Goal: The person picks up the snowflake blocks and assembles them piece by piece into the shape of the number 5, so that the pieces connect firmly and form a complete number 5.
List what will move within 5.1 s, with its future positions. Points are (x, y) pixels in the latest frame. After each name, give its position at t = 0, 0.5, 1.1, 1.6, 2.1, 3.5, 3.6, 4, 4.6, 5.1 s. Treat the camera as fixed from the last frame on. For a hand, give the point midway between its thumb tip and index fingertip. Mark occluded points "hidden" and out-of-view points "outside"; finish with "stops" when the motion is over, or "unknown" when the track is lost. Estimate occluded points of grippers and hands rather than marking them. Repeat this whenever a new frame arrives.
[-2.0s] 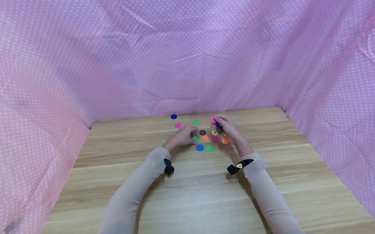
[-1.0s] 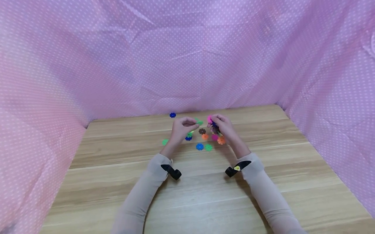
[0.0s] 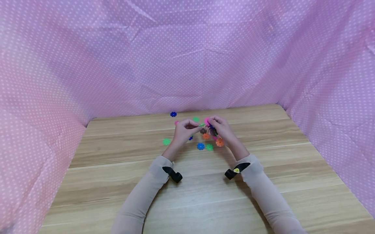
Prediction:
multicolored snowflake block assembly: (213, 131) (213, 132) (212, 132) (212, 132) (212, 132) (210, 135) (210, 135) (214, 133) (222, 129) (222, 129)
left hand: (199, 127) (198, 127) (199, 126) (199, 127) (199, 127) (199, 127) (199, 127) (197, 126) (200, 143) (201, 147)
right hand: (207, 121) (206, 121) (206, 122) (206, 122) (206, 122) (199, 125) (198, 126) (203, 125) (212, 119) (211, 120)

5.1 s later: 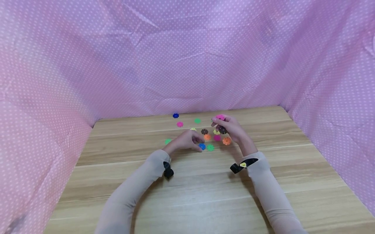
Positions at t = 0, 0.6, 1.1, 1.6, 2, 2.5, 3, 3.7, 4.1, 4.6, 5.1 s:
multicolored snowflake block assembly: (222, 129) (222, 130) (222, 130) (222, 130) (220, 131) (219, 131) (217, 133) stops
light blue snowflake block: (202, 147) (201, 146) (202, 144) (202, 129) (202, 123) stops
left hand: (203, 148) (202, 149) (202, 145) (200, 128) (201, 122) stops
right hand: (212, 120) (212, 121) (212, 120) (211, 120) (210, 121) (208, 122) (206, 124) (206, 125) (206, 126) stops

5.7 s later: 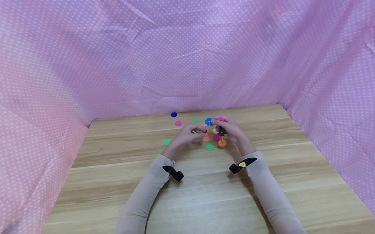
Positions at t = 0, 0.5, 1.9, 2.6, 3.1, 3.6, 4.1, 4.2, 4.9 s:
green snowflake block: (210, 147) (210, 147) (199, 128) (198, 126) (198, 126) (199, 126) hidden hidden hidden
left hand: (204, 133) (210, 147) (198, 128) (197, 127) (197, 126) (198, 125) (199, 126) stops

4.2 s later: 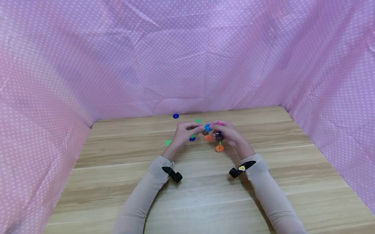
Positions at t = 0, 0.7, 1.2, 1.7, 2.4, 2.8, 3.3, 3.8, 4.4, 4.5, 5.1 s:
multicolored snowflake block assembly: (219, 136) (220, 137) (219, 137) (218, 137) (218, 136) (218, 140) (217, 145) stops
left hand: (201, 127) (202, 129) (201, 128) (201, 126) (201, 126) (201, 129) (202, 131) (195, 128) (192, 134) stops

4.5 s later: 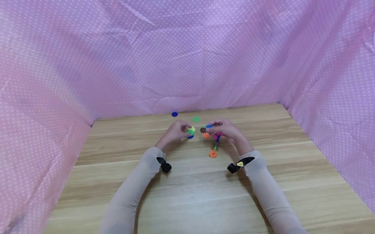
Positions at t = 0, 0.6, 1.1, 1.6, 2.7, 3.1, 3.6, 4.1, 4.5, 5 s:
light blue snowflake block: (209, 127) (208, 127) (208, 129) (208, 128) (207, 128) (206, 129) (206, 129) (206, 129) (208, 136) (208, 136)
green snowflake block: (191, 133) (191, 133) (190, 132) (190, 129) (195, 128) (196, 129) stops
left hand: (190, 133) (191, 135) (189, 135) (189, 130) (194, 126) stops

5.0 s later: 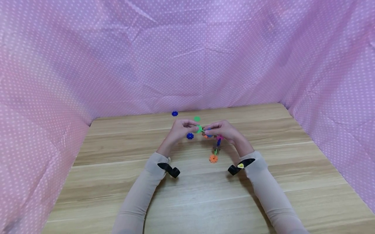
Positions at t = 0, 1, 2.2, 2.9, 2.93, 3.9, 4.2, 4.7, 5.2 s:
green snowflake block: (200, 129) (200, 130) (203, 131) (205, 129) stops
left hand: (198, 127) (197, 128) (202, 128) (193, 122) (193, 122) (188, 137) (190, 137) (190, 140) (190, 143)

